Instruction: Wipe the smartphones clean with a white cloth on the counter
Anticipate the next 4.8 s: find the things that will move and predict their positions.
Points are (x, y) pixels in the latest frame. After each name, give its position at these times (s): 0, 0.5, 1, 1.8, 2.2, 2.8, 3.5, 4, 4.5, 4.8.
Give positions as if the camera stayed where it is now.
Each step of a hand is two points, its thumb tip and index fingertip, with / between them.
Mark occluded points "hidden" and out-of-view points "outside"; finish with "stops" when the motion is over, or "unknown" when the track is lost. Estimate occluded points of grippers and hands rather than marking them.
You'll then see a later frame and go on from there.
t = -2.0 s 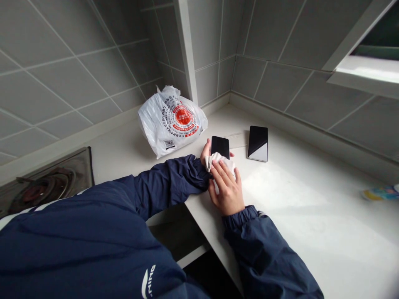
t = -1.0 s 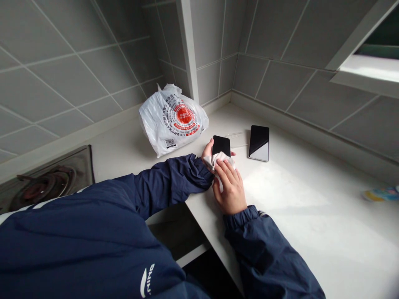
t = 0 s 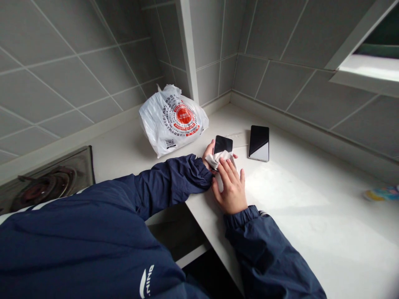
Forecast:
small black smartphone: (221, 153) (227, 166) (227, 172) (224, 155) (225, 162) (227, 172) (227, 167) (223, 157) (231, 164) (230, 166)
white cloth: (221, 160) (240, 153) (242, 152) (223, 164) (227, 162) (245, 153) (232, 161) (222, 168) (223, 164) (230, 162)
left hand: (214, 142)/(241, 157) (225, 153)/(246, 153) (230, 158)/(248, 158) (215, 142)/(242, 156) unknown
right hand: (216, 179)/(216, 163) (226, 173)/(237, 154) (230, 172)/(245, 153) (217, 180)/(210, 171) (219, 178)/(216, 163) (229, 172)/(240, 153) (225, 175)/(222, 165) (213, 184)/(211, 173) (215, 179)/(216, 161) (222, 175)/(224, 158)

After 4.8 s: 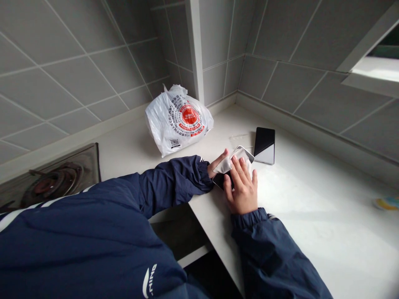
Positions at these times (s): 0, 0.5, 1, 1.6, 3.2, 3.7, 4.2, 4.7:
small black smartphone: (234, 168) (225, 155) (224, 154) (227, 156) (238, 143) stops
white cloth: (234, 164) (227, 167) (224, 167) (229, 170) (256, 177) (256, 174) (254, 176) (252, 177)
left hand: (225, 152)/(245, 159) (217, 142)/(242, 157) (215, 143)/(239, 150) (218, 144)/(239, 149) (240, 137)/(237, 132) (246, 149)/(241, 139) (233, 152)/(233, 144) (241, 160)/(242, 159)
right hand: (226, 177)/(228, 160) (219, 181)/(217, 170) (226, 180)/(221, 170) (231, 180)/(226, 174) (260, 174)/(261, 173) (260, 172)/(258, 171) unknown

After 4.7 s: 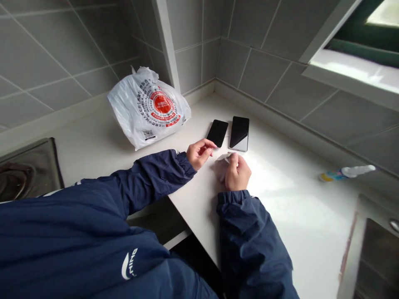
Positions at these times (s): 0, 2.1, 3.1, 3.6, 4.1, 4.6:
large black smartphone: (239, 134) (233, 145) (212, 154) (214, 157) stops
white cloth: (224, 164) (238, 171) (228, 171) (233, 161) (225, 165) (223, 165)
left hand: (214, 149)/(216, 148) (207, 142)/(213, 138) (205, 140)/(222, 149) (206, 142)/(225, 155) (209, 144)/(225, 153) (209, 147)/(226, 154)
right hand: (235, 154)/(228, 156) (236, 151)/(235, 159) (238, 160)/(233, 160) (240, 161)/(247, 155) (231, 161)/(237, 160) (228, 164)/(230, 160)

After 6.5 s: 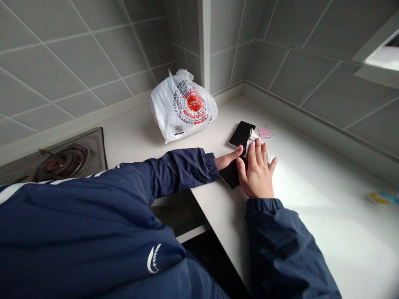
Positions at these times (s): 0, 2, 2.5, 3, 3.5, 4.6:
large black smartphone: (239, 166) (239, 153) (238, 152) (239, 151) (244, 152) (244, 154)
white cloth: (254, 143) (242, 152) (240, 151) (241, 151) (251, 149) (234, 156)
left hand: (240, 147)/(257, 154) (232, 136)/(250, 143) (233, 136)/(252, 143) (233, 137)/(253, 143) (236, 145)/(251, 146) (230, 134)/(246, 145)
right hand: (238, 160)/(250, 141) (232, 167)/(236, 153) (233, 166)/(235, 153) (235, 166)/(236, 153) (238, 163)/(246, 147) (225, 168)/(225, 157)

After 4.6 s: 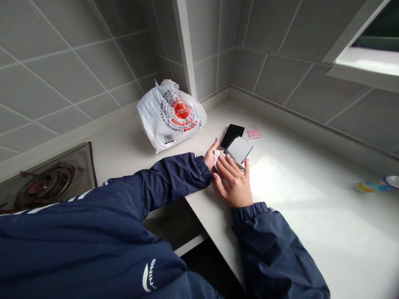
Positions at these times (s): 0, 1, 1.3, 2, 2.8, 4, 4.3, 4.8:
large black smartphone: (233, 158) (233, 151) (237, 155) (236, 164) (236, 155) (234, 162) (235, 164) (235, 168)
white cloth: (223, 161) (222, 161) (227, 157) (254, 149) (231, 158) (254, 145) (254, 150) (250, 148)
left hand: (218, 139)/(235, 148) (211, 137)/(239, 146) (215, 140)/(228, 151) (232, 153)/(246, 153) (225, 143)/(232, 155) (231, 150)/(245, 155) (237, 159)/(246, 156) (238, 163)/(248, 156)
right hand: (215, 175)/(215, 163) (215, 177)/(210, 162) (216, 173)/(218, 156) (237, 163)/(249, 146) (221, 169)/(218, 158) (245, 160)/(252, 145) (246, 158)/(254, 145) (245, 158)/(250, 141)

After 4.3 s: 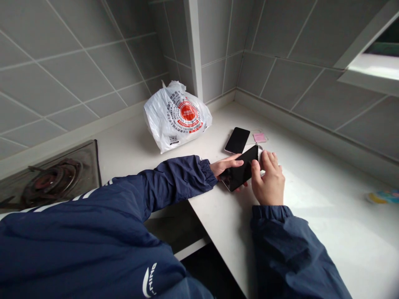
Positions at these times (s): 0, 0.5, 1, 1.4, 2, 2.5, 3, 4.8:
large black smartphone: (241, 169) (241, 172) (241, 174) (241, 171) (238, 158) (240, 158) (234, 154) (241, 154)
white cloth: (261, 154) (257, 152) (257, 148) (260, 152) (248, 151) (233, 163) (227, 167) (227, 166)
left hand: (244, 163)/(252, 161) (245, 167)/(254, 160) (245, 167)/(255, 162) (241, 160)/(254, 161) (226, 144)/(244, 142) (222, 143)/(240, 148) (223, 144)/(246, 149) (226, 145)/(246, 155)
right hand: (253, 162)/(261, 150) (252, 162)/(258, 146) (251, 163)/(254, 147) (256, 162)/(262, 147) (236, 169)/(243, 152) (225, 176)/(224, 166) (224, 179)/(220, 170) (226, 176)/(228, 168)

